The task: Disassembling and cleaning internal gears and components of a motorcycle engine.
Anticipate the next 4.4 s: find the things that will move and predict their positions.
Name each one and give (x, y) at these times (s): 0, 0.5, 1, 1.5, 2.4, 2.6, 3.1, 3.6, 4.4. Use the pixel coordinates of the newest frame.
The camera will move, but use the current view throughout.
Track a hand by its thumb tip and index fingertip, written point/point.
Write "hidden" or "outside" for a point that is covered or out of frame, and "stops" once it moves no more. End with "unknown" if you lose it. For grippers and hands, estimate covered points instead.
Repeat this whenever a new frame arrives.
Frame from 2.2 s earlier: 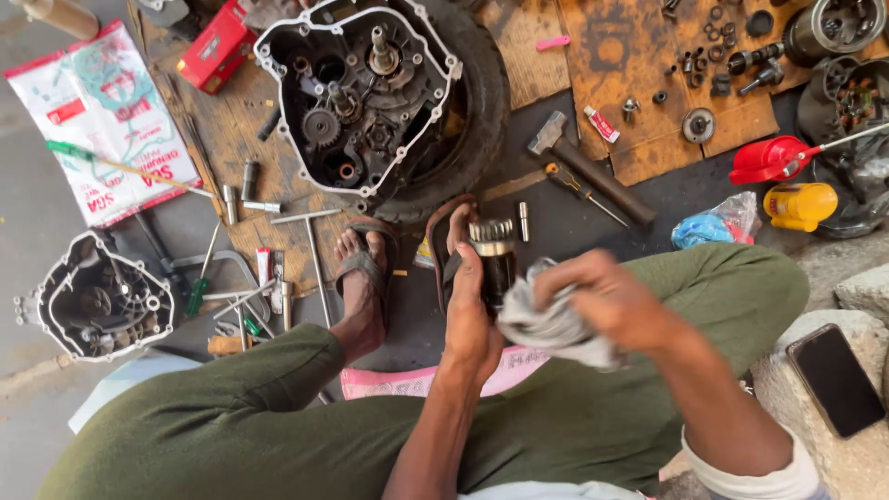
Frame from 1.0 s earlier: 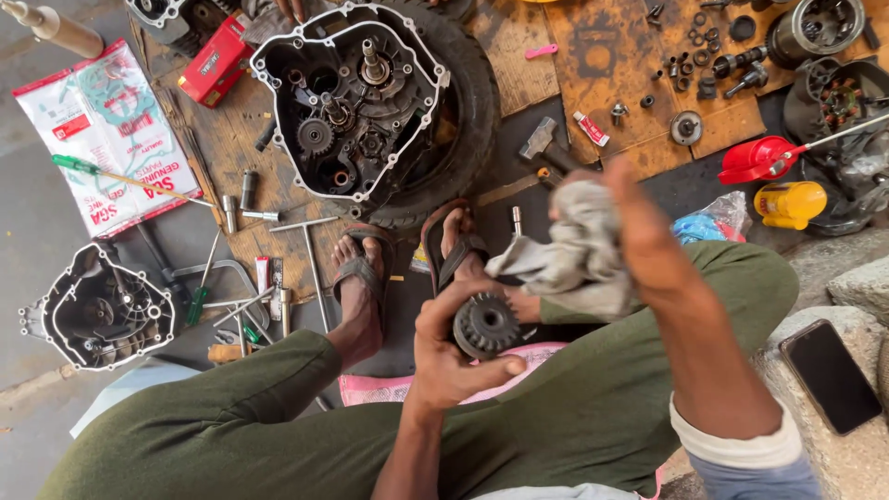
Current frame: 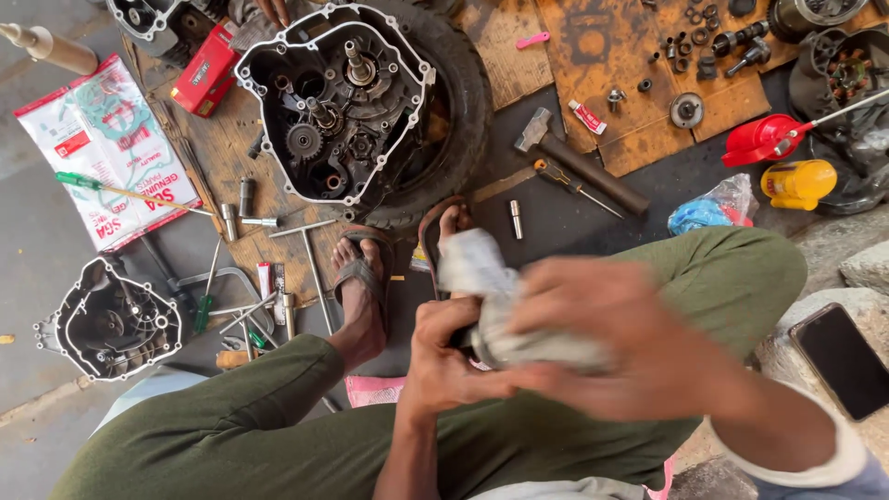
metal gear shaft with bearing: (469, 347) (524, 350) (517, 320) (519, 320) (498, 395) (502, 448) (451, 430) (399, 216) (377, 199)
grey cleaning rag: (511, 308) (543, 291) (579, 299) (597, 283) (571, 384) (576, 405) (614, 416) (518, 227) (470, 189)
left hand: (527, 371)/(497, 305) (562, 391)/(529, 325) (525, 326)/(502, 280) (499, 327)/(503, 291) (527, 410)/(475, 370) (532, 459)/(477, 385) (490, 465)/(403, 419) (440, 259)/(382, 199) (420, 245)/(354, 188)
right hand: (512, 375)/(511, 327) (512, 267)/(530, 255) (549, 342)/(532, 278) (580, 266)/(570, 258) (531, 374)/(517, 366) (551, 413)/(526, 421) (547, 441)/(487, 467) (459, 221)/(411, 208) (435, 199)/(391, 174)

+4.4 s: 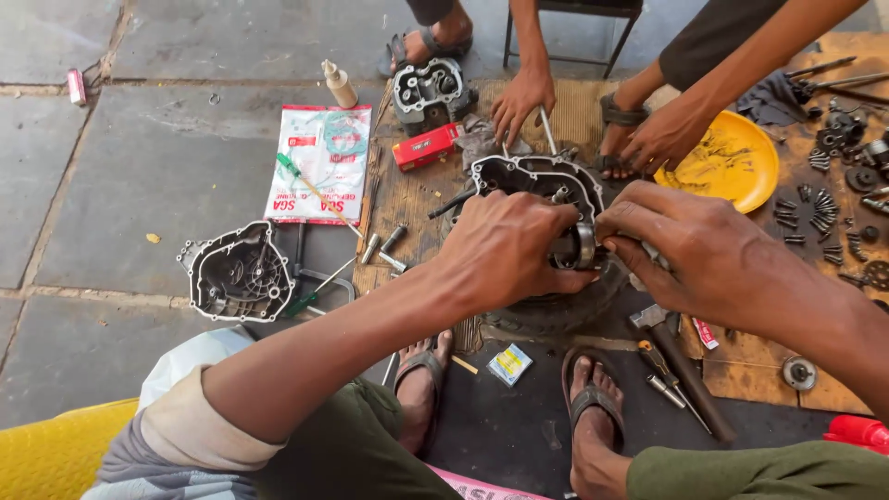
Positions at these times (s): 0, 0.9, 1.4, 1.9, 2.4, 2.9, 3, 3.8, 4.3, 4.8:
metal gear shaft with bearing: (575, 243) (589, 251) (614, 283) (606, 285) (609, 291) (610, 285) (609, 285) (608, 283) (603, 272) (599, 269)
grey cleaning rag: (647, 258) (680, 251) (745, 302) (735, 285) (721, 288) (713, 310) (746, 246) (712, 306) (724, 291) (755, 240)
left hand: (589, 282)/(561, 232) (599, 297)/(583, 226) (631, 325)/(597, 264) (633, 330)/(599, 279) (633, 335)/(598, 285) (633, 329)/(594, 280) (632, 326)/(595, 274) (628, 320)/(591, 275) (627, 309)/(586, 275) (621, 309)/(578, 271)
right hand: (618, 257)/(603, 229) (652, 249)/(663, 220) (698, 299)/(694, 275) (671, 314)/(661, 281) (664, 324)/(651, 290) (669, 309)/(664, 269) (671, 322)/(659, 278) (648, 301)/(666, 277) (659, 312)/(640, 271) (692, 299)/(653, 272)

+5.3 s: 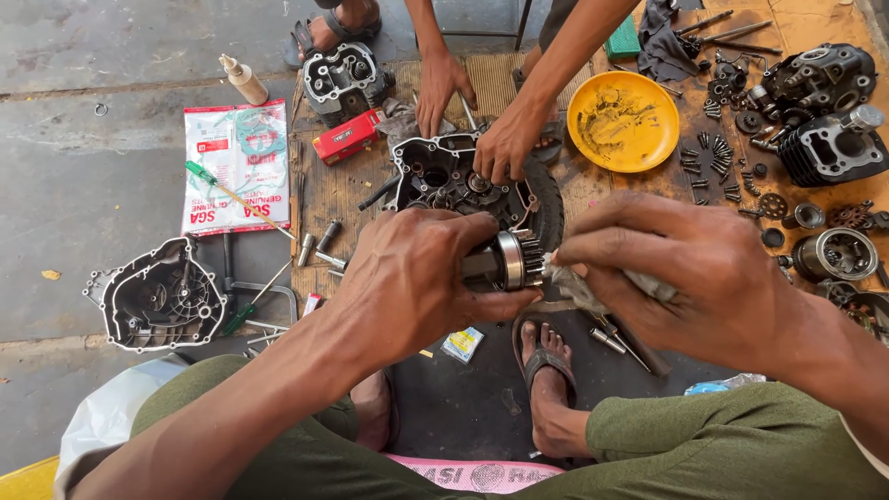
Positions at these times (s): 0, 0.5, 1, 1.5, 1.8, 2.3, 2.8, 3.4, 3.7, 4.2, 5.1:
grey cleaning rag: (611, 285) (616, 205) (613, 200) (618, 198) (624, 198) (611, 276) (608, 267) (617, 214) (637, 206) (621, 217) (595, 282)
left hand: (532, 299)/(475, 270) (530, 297)/(476, 277) (528, 293)/(484, 264) (525, 292)/(481, 262) (526, 292)/(483, 264) (531, 298)/(469, 273) (536, 307)/(492, 267) (531, 327)/(485, 269) (529, 316)/(485, 277) (529, 306)/(479, 277) (526, 301)/(480, 274)
right hand: (587, 269)/(569, 252) (569, 301)/(546, 264) (559, 299)/(537, 272) (563, 303)/(551, 278) (566, 305)/(544, 273) (618, 267)/(593, 243) (561, 302)/(542, 267) (566, 319)/(536, 284) (576, 304)/(557, 276) (560, 301)/(544, 277) (557, 283)/(557, 261)

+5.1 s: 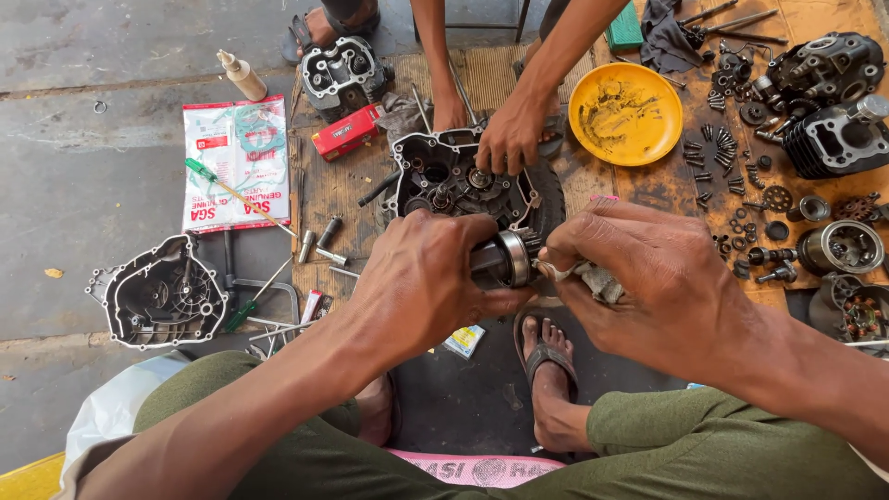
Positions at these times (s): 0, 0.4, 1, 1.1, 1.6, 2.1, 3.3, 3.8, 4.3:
metal gear shaft with bearing: (504, 260) (500, 254) (498, 258) (496, 257) (496, 259) (498, 259) (494, 264) (491, 262) (507, 242)
grey cleaning rag: (597, 278) (612, 259) (605, 282) (597, 284) (593, 268) (609, 203) (627, 261) (618, 313) (590, 316)
left hand: (528, 297)/(481, 270) (525, 287)/(476, 260) (529, 307)/(477, 271) (531, 305)/(483, 269) (525, 306)/(484, 265) (525, 304)/(486, 268) (521, 313)/(474, 269) (519, 313)/(481, 272) (549, 301)/(520, 236)
right hand: (559, 279)/(559, 257) (580, 266)/(575, 230) (566, 266)/(556, 253) (557, 272)/(541, 251) (556, 289)/(533, 259) (562, 297)/(542, 271) (596, 236)/(597, 207) (593, 278)/(584, 268) (575, 251)/(570, 235)

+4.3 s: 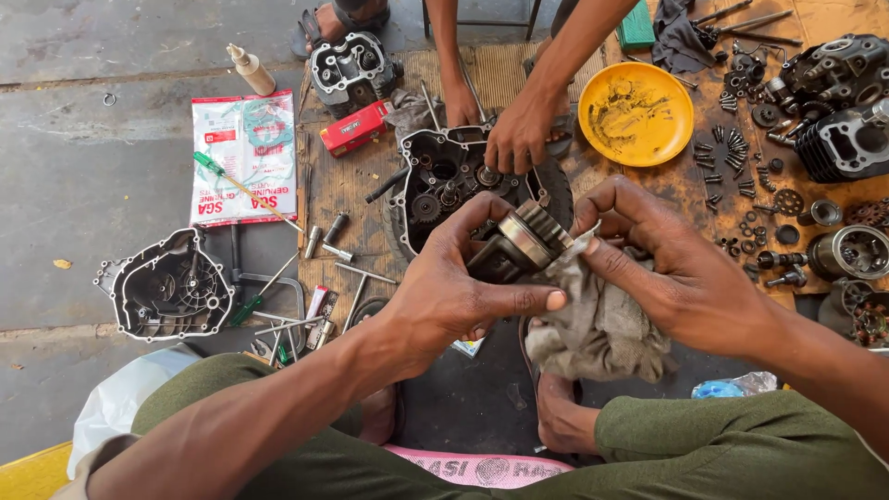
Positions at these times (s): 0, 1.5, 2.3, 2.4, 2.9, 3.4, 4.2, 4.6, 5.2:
metal gear shaft with bearing: (517, 243) (505, 232) (510, 242) (511, 245) (511, 264) (514, 267) (508, 262) stops
grey cleaning rag: (600, 319) (595, 284) (571, 305) (573, 303) (618, 259) (620, 225) (618, 210) (600, 241) (593, 225)
left hand: (560, 304)/(530, 237) (536, 271)/(510, 232) (518, 274)/(501, 219) (514, 275)/(501, 223) (542, 303)/(503, 262) (540, 304)/(504, 270) (536, 291)/(499, 257) (536, 290)/(497, 259) (527, 293)/(495, 263)
right hand: (586, 253)/(581, 236) (557, 294)/(549, 273) (546, 269)/(543, 253) (551, 265)/(547, 249) (590, 267)/(579, 251) (580, 274)/(572, 252) (557, 286)/(550, 252) (560, 293)/(546, 256) (548, 289)/(552, 267)

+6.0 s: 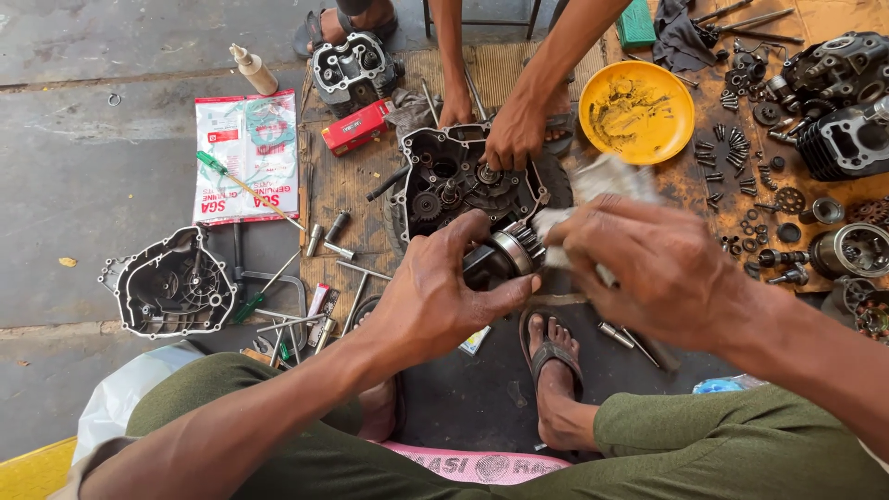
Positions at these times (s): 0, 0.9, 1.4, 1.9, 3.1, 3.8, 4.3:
grey cleaning rag: (600, 208) (625, 270) (602, 240) (612, 203) (615, 178) (625, 268) (611, 198)
left hand: (532, 284)/(493, 257) (546, 295)/(513, 267) (542, 289)/(506, 267) (532, 283)/(499, 255) (533, 269)/(505, 262) (545, 290)/(526, 297) (542, 296)/(515, 284)
right hand: (569, 258)/(582, 254) (603, 262)/(592, 241) (566, 288)/(559, 255) (569, 279)/(551, 253) (560, 280)/(553, 265) (608, 254)/(592, 229) (569, 277)/(542, 255)

